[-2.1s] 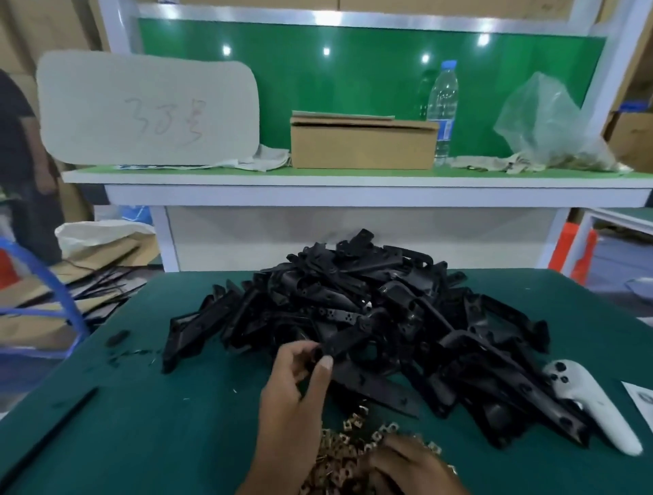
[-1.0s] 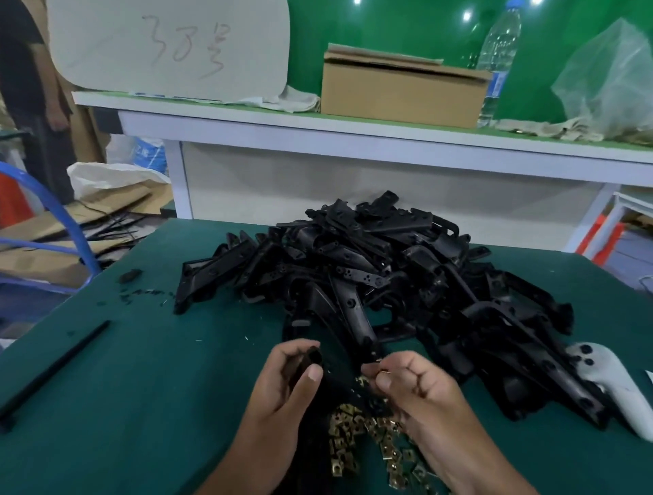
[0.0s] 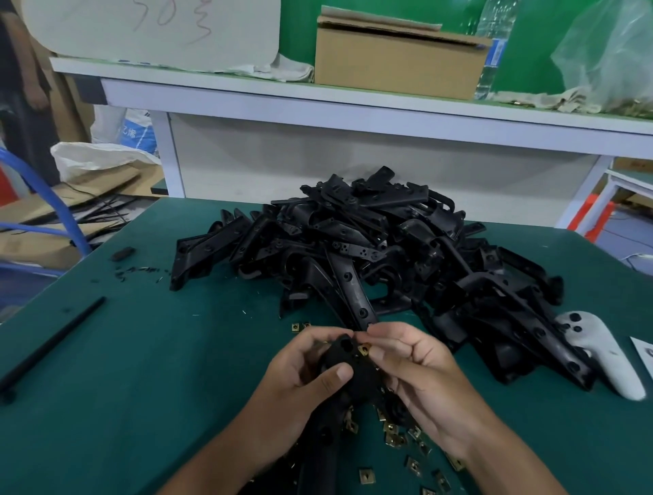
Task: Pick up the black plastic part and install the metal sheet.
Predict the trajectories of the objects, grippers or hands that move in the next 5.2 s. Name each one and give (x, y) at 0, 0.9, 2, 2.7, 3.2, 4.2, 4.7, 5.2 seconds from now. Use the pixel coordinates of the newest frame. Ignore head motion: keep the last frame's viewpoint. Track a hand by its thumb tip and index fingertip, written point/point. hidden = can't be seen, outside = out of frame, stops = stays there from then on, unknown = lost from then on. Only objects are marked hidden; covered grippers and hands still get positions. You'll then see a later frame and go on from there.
black plastic bracket: (330, 408) (324, 412) (294, 400) (296, 396) (309, 388) (314, 421) (313, 426) (307, 414)
small brass metal clip: (363, 350) (361, 353) (311, 324) (314, 328) (322, 336) (335, 345) (338, 352) (330, 344)
small brass metal clip: hidden hidden hidden hidden (379, 338) (361, 348) (357, 352) (355, 351)
left hand: (353, 362)/(354, 336) (348, 365)/(353, 341) (309, 326)/(318, 317) (312, 334)/(325, 325) (337, 356)/(326, 341) (345, 367)/(334, 346) (350, 378)/(337, 348) (346, 371)/(329, 344)
right hand: (372, 351)/(360, 332) (370, 356)/(371, 335) (336, 414)/(336, 385) (356, 389)/(351, 369) (393, 333)/(391, 325) (372, 348)/(361, 336) (367, 353)/(354, 343) (367, 358)/(355, 348)

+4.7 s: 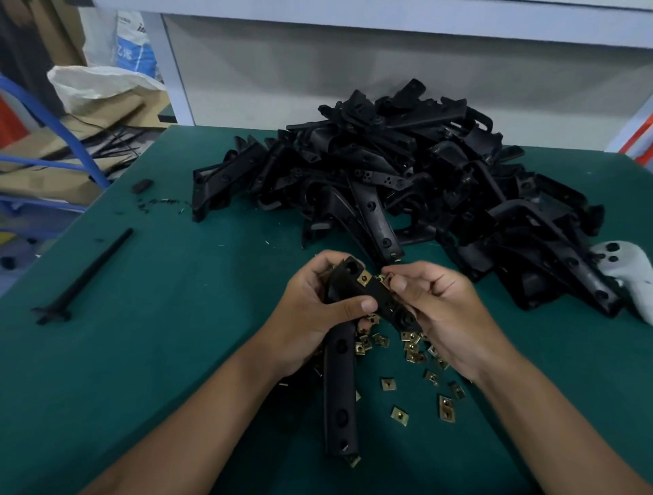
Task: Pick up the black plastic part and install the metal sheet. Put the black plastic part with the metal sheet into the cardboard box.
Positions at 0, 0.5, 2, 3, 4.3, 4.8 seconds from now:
black plastic bracket: (341, 342) (335, 332) (520, 402) hidden hidden hidden
black plastic bracket: (371, 211) (371, 211) (371, 211) (371, 211) (318, 290) (331, 303)
small brass metal clip: (364, 278) (356, 270) (502, 310) hidden hidden hidden
small brass metal clip: (384, 278) (382, 277) (560, 329) hidden hidden hidden
left hand: (376, 301)/(363, 274) (372, 295)/(355, 270) (532, 336)/(503, 307) (344, 259)/(352, 273) (325, 257)/(342, 270) (334, 256)/(334, 309)
right hand: (394, 279)/(379, 270) (394, 283)/(381, 274) (572, 323)/(547, 323) (470, 317)/(476, 334) (373, 313)/(370, 299) (394, 285)/(391, 293)

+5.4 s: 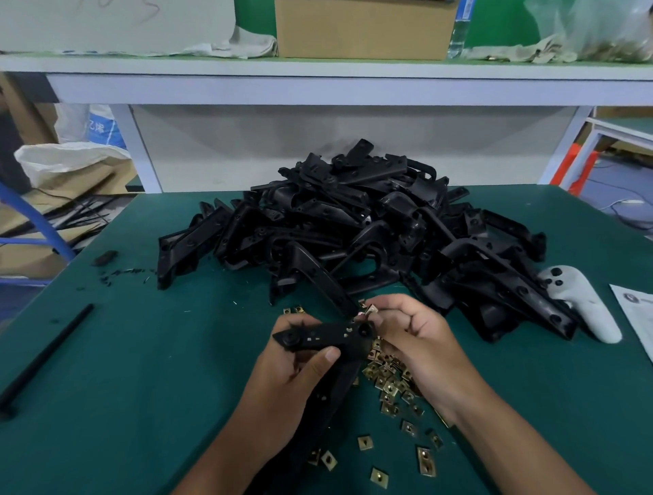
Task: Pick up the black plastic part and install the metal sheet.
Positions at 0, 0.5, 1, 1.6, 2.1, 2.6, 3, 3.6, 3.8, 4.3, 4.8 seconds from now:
black plastic bracket: (332, 383) (354, 402) (367, 426) (362, 422) (362, 427) (360, 422) (348, 413) (315, 370) (337, 398) (339, 412) (334, 411)
small brass metal clip: (369, 310) (368, 322) (364, 355) (360, 354) (364, 358) (362, 359) (349, 355) (294, 318) (326, 347) (331, 361) (327, 354)
small brass metal clip: hidden hidden hidden hidden hidden hidden hidden hidden (373, 320) (365, 346) (364, 346)
left hand: (340, 348)/(325, 335) (349, 361)/(368, 345) (372, 389)/(378, 384) (365, 385)/(367, 387) (369, 385)/(371, 386) (365, 385)/(373, 385) (356, 371)/(358, 357) (316, 327)/(328, 337) (353, 367)/(364, 363) (365, 383)/(364, 366) (356, 371)/(342, 376)
right hand: (370, 313)/(361, 304) (371, 321)/(359, 315) (360, 350)/(363, 352) (359, 350)/(358, 350) (361, 350)/(358, 348) (362, 339)/(352, 347) (398, 301)/(354, 334) (375, 323)/(366, 332) (380, 323)/(363, 311) (366, 341)/(356, 335) (371, 334)/(360, 339)

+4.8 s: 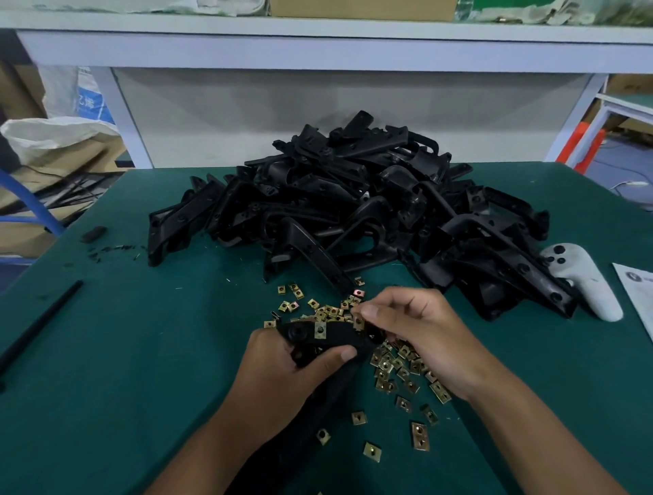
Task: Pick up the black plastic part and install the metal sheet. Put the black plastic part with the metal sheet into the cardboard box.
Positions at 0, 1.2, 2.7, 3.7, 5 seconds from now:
black plastic bracket: (326, 386) outside hidden hidden hidden
black plastic bracket: (313, 251) hidden (321, 226) (321, 370) (339, 397)
small brass metal clip: (320, 330) outside hidden hidden hidden
small brass metal clip: (358, 322) outside hidden hidden hidden
small brass metal clip: hidden hidden hidden (361, 294) (353, 320)
left hand: (350, 346)/(336, 352) outside (263, 272)/(261, 265) (335, 322)/(324, 314) (369, 363)/(345, 335)
right hand: (366, 309)/(354, 314) outside (363, 247)/(351, 259) (364, 293)/(352, 292) (345, 311)/(370, 339)

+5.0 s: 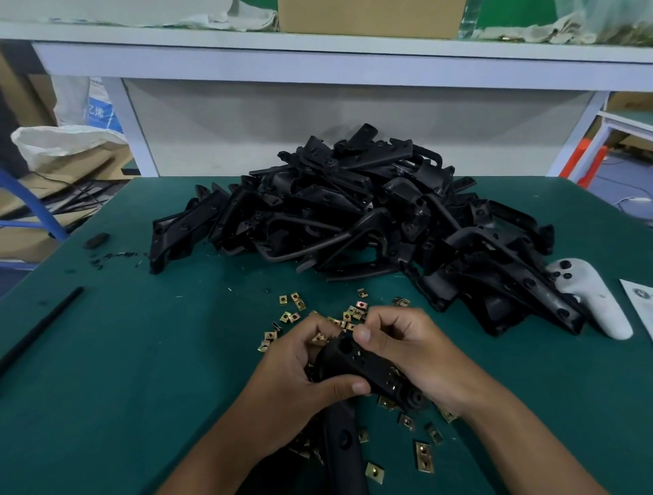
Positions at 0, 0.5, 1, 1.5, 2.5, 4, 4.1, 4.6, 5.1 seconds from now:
black plastic bracket: (342, 413) (339, 415) (336, 419) (331, 403) (318, 396) (347, 397) (375, 388) outside hidden
small brass metal clip: (356, 333) (361, 341) (364, 351) (349, 335) (315, 328) (318, 313) (339, 325) outside hidden
small brass metal clip: hidden hidden hidden hidden (372, 314) (358, 319) (381, 320) outside hidden
left hand: (373, 378)/(347, 348) (371, 378)/(345, 349) (371, 379)/(353, 353) (358, 360)/(355, 321) (353, 366)/(339, 333) (340, 328)/(336, 313) (361, 335)/(360, 317) outside outside
right hand: (348, 323)/(374, 353) (356, 319)/(367, 347) (355, 326)/(376, 354) (386, 297)/(358, 320) (370, 317)/(358, 305) (362, 334)/(351, 308) (393, 328)/(383, 304) outside outside

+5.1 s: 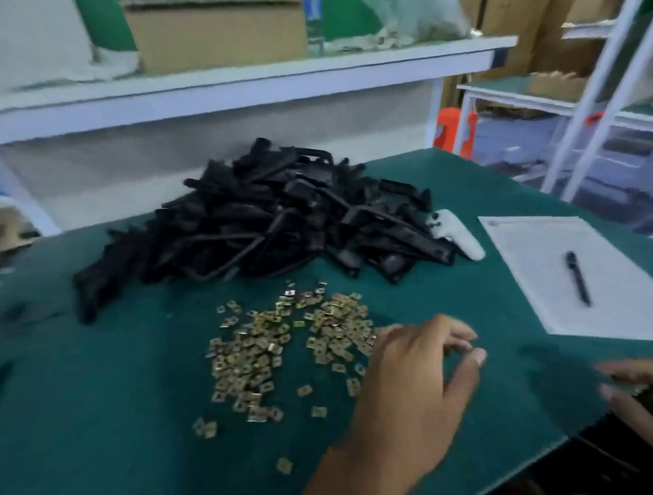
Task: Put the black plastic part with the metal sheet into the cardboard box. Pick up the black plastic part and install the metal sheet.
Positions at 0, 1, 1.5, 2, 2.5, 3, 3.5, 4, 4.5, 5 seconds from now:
black plastic bracket: hidden hidden (192, 229) (171, 248) (198, 266) (241, 306) (251, 332) (279, 367) (282, 371) (284, 382)
small brass metal clip: hidden hidden hidden (305, 276) (305, 270) (306, 268) (302, 274) (278, 320) (278, 329) (283, 344)
left hand: (484, 349)/(477, 339) (235, 274)/(219, 260) (149, 292)/(150, 284) (184, 300)/(213, 315) (195, 304)/(222, 297) (231, 310)/(252, 336) (224, 310)/(242, 351) (277, 339)/(278, 360) (283, 348)/(288, 361) (290, 357)/(290, 362)
right hand: (587, 414)/(583, 386) (297, 309)/(301, 312) (299, 311)/(293, 294) (304, 273)/(293, 271) (309, 281)/(294, 265) (306, 268)/(297, 277) (301, 277)/(299, 282) (276, 306)/(283, 324) (273, 316)/(280, 335) (275, 330)/(279, 347)

